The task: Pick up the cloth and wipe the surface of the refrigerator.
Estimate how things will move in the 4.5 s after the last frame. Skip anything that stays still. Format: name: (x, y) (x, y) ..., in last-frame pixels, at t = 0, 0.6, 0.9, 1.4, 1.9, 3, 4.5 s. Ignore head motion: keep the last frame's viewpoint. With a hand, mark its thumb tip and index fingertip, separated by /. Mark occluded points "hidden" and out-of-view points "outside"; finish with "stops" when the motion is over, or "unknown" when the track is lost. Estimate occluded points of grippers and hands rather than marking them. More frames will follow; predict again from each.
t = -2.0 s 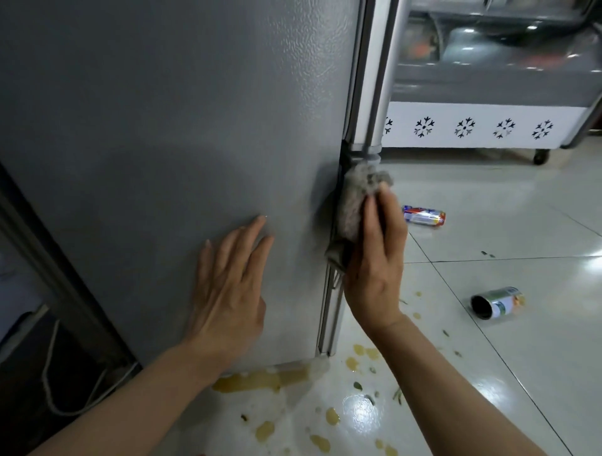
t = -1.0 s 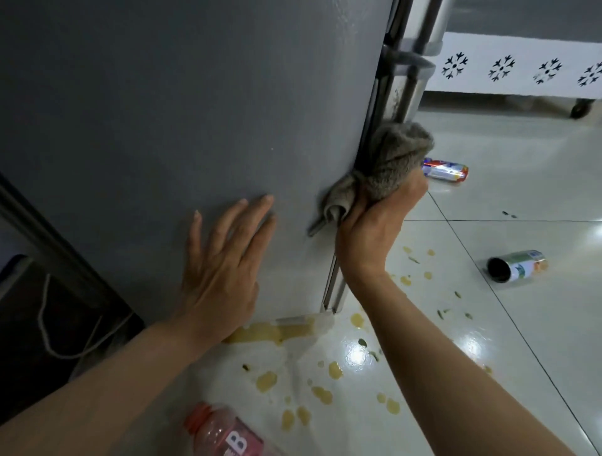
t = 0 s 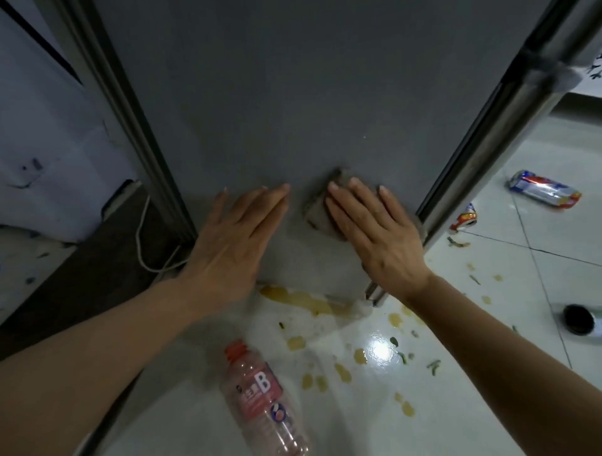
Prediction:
gray cleaning cloth: (340, 205) (271, 186) (266, 247) (241, 240) (224, 239) (243, 266) (333, 249)
left hand: (244, 255)/(278, 198) (196, 243)/(216, 192) (194, 254)/(202, 200) (194, 250)/(179, 202) (184, 248)/(177, 226) (196, 278)/(204, 248) (271, 276)/(280, 266)
right hand: (363, 217)/(336, 189) (290, 207)/(261, 182) (266, 258)/(244, 245) (244, 256)/(226, 235) (221, 260)/(198, 241) (247, 285)/(216, 272) (344, 261)/(316, 243)

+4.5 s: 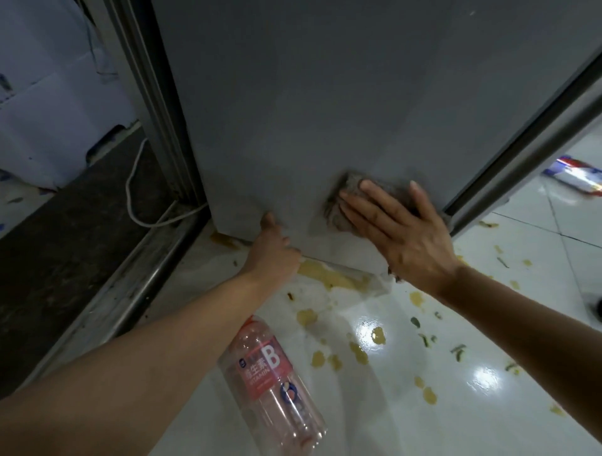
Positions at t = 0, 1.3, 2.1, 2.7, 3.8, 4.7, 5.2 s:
gray cleaning cloth: (369, 205) (405, 276) (450, 234) outside (514, 179) (397, 283) (395, 295)
left hand: (286, 236)/(297, 226) (346, 267)/(338, 230) (382, 248)/(388, 207) (505, 78)/outside (396, 196)/(452, 145) (351, 253)/(384, 234) (345, 260)/(393, 228)
right hand: (381, 221)/(348, 197) (405, 293)/(381, 287) (458, 244)/(443, 223) outside (522, 160)/(535, 163) (399, 271)/(411, 279) (401, 285)/(415, 285)

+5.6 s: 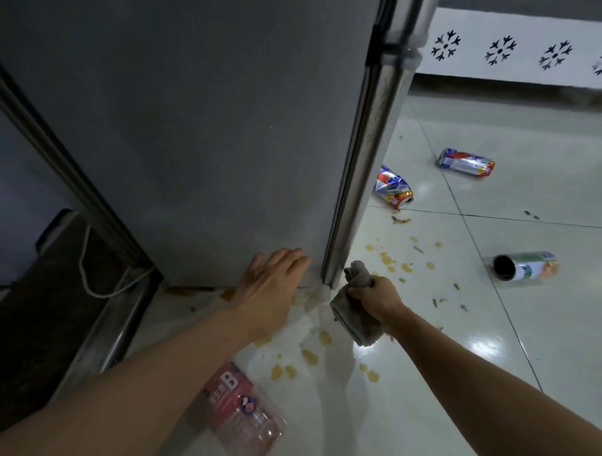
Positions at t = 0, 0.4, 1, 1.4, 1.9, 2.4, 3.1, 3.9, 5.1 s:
gray cleaning cloth: (357, 306) (440, 298) hidden hidden outside outside outside outside outside
left hand: (279, 289)/(309, 247) (321, 271)/(342, 198) unknown
right hand: (351, 290)/(353, 288) (430, 274)/(433, 247) unknown

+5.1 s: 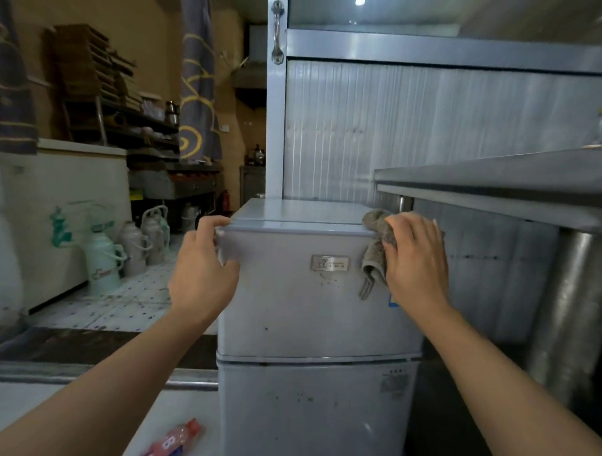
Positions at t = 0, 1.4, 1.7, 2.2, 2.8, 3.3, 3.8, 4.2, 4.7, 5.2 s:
gray cleaning cloth: (380, 246) (366, 282) (331, 264) (287, 285) (235, 293) (233, 336) (282, 342) (318, 324) (357, 337) (405, 332)
left hand: (231, 260)/(227, 219) (229, 298)/(217, 249) (234, 297)/(220, 250) (218, 317)/(218, 271) (206, 333)/(200, 296) (203, 352)/(191, 323) (241, 353)/(228, 310) (257, 358)/(234, 301) (287, 367)/(287, 305) (313, 395)/(330, 331)
right hand: (390, 242)/(390, 227) (354, 306)/(358, 264) (316, 287)/(315, 246) (288, 313)/(262, 279) (246, 319)/(214, 296) (249, 365)/(213, 340) (290, 364)/(258, 342) (318, 348)/(304, 316) (340, 355)/(350, 317) (390, 328)/(427, 309)

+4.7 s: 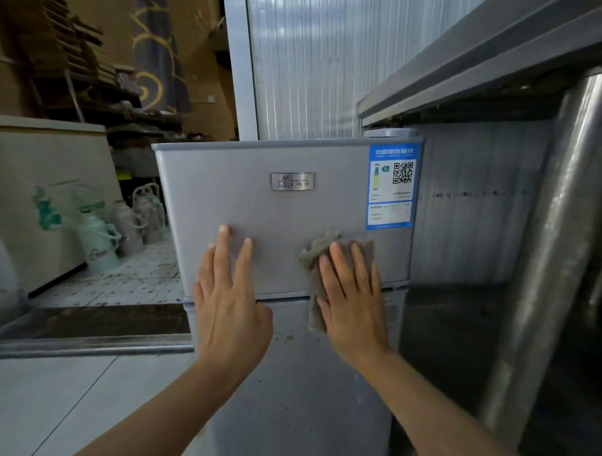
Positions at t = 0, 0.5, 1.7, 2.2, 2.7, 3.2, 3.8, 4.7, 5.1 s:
gray cleaning cloth: (334, 268) (387, 258) (356, 340) (303, 342) (262, 361) (231, 354) (232, 392) (285, 338) (321, 367)
left hand: (255, 302)/(248, 234) (287, 330)/(303, 263) (263, 386)/(285, 318) (220, 401)/(236, 330) (199, 400)/(203, 332) (203, 408)/(177, 350) (198, 445)/(183, 388) (229, 428)/(207, 374) (259, 437)/(253, 375)
right hand: (317, 289)/(324, 246) (371, 256)/(411, 231) (336, 361)/(341, 327) (300, 364)/(281, 340) (272, 379)/(233, 371) (249, 380)/(204, 367) (229, 419)/(218, 401) (291, 343)/(267, 330) (331, 379)/(299, 364)

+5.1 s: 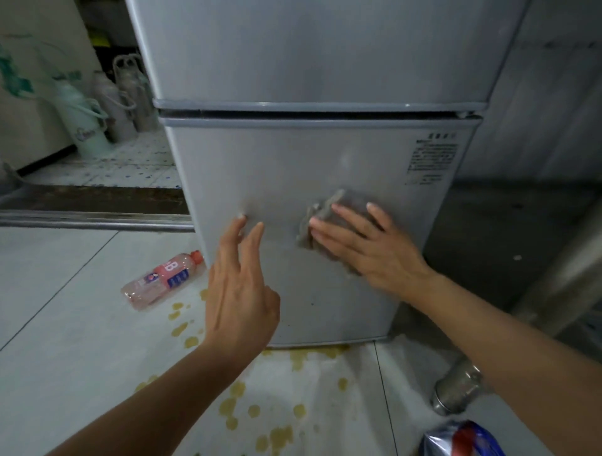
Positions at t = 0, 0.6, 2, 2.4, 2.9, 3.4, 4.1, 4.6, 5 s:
gray cleaning cloth: (340, 226) (411, 180) (384, 269) (350, 264) (304, 271) (260, 274) (243, 294) (251, 334) (276, 340)
left hand: (264, 289)/(258, 225) (315, 297)/(337, 236) (290, 321)/(318, 280) (248, 329)/(277, 278) (238, 337)/(236, 290) (222, 333)/(200, 285) (214, 351)/(208, 321) (206, 364)/(201, 331) (231, 352)/(229, 322)
right hand: (351, 242)/(314, 218) (395, 193)/(422, 148) (355, 274)/(385, 252) (333, 274)/(335, 250) (302, 281)/(269, 271) (264, 286)/(228, 275) (229, 312)/(219, 296) (247, 358)/(217, 347) (279, 362)/(245, 358)

